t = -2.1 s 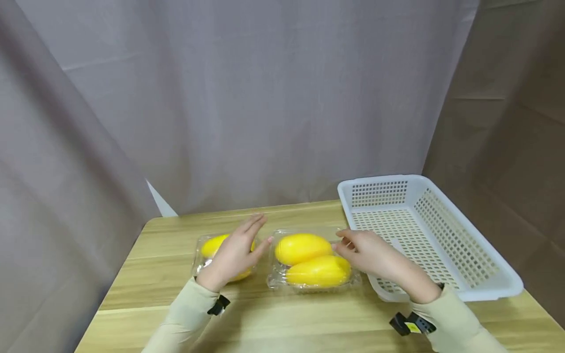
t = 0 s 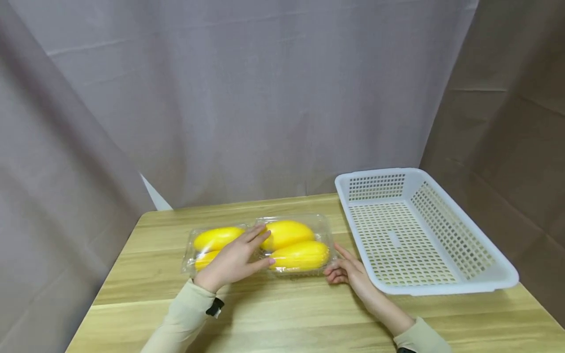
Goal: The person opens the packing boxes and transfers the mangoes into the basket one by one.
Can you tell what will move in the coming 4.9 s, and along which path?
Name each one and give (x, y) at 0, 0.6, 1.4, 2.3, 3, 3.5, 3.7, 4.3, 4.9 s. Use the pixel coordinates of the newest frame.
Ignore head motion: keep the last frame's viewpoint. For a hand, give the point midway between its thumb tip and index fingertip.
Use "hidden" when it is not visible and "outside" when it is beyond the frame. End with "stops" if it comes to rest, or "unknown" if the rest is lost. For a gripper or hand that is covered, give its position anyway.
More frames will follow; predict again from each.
left hand: (282, 245) (302, 248) (319, 250) (317, 248) (284, 246) (281, 247) (280, 247) (277, 242) (277, 243)

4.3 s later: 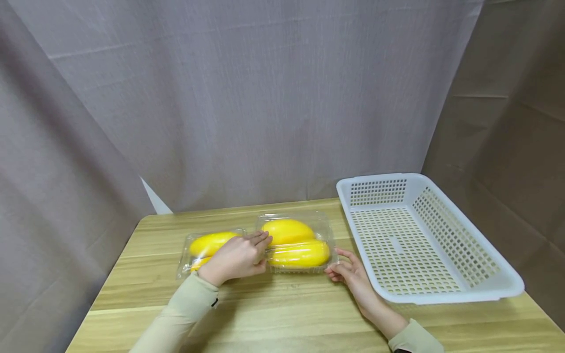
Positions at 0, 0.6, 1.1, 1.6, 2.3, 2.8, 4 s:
clear plastic clamshell box: (297, 243) (296, 243) (296, 243) (296, 243) (295, 239) (295, 228) (293, 223)
left hand: (278, 247) (277, 248) (277, 249) (278, 249) (271, 213) (272, 178) (268, 179)

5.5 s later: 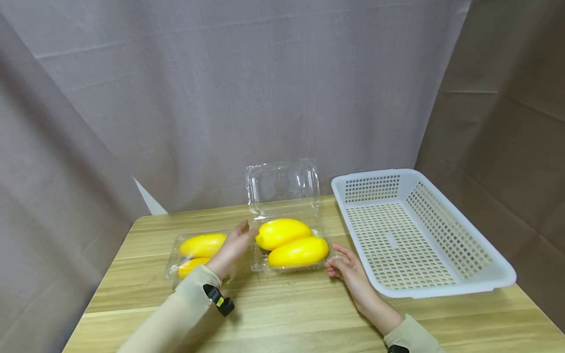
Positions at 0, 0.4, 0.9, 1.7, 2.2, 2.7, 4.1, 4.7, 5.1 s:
left hand: (262, 225) (265, 233) (265, 241) (268, 242) stops
right hand: (341, 251) (341, 251) (344, 249) (312, 227) (301, 225) (292, 226) (286, 230) stops

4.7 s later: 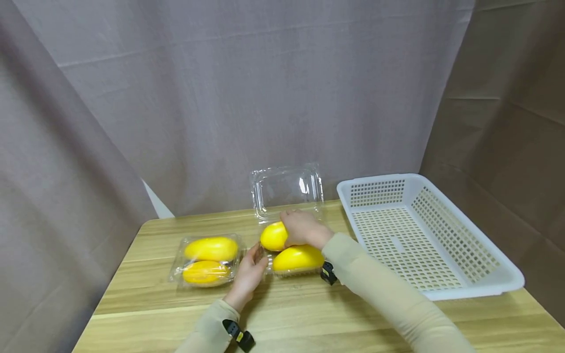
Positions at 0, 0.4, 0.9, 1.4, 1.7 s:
plump yellow mango: (282, 235) (280, 233) (277, 220) (282, 203) (293, 194)
right hand: (292, 231) (291, 231) (285, 220) (291, 200) (304, 189)

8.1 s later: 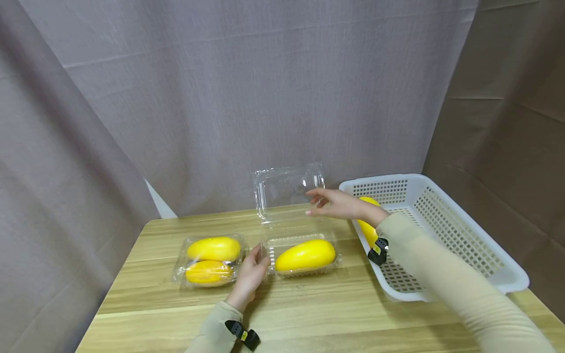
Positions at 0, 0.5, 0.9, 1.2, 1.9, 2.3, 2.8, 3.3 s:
long yellow mango: (305, 256) (305, 256) (304, 256) (302, 257) (300, 257) (299, 255) (299, 251) (300, 231)
right hand: (316, 203) (311, 236) (309, 250) (307, 255) (305, 251) (305, 253) (305, 251) (308, 233)

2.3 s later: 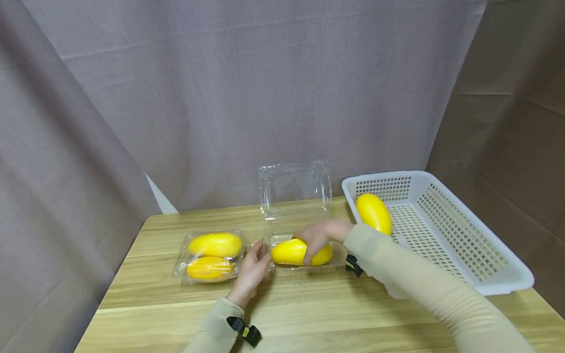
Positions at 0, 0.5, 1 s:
long yellow mango: (301, 252) (301, 248) (303, 228)
right hand: (308, 250) (307, 248) (311, 230)

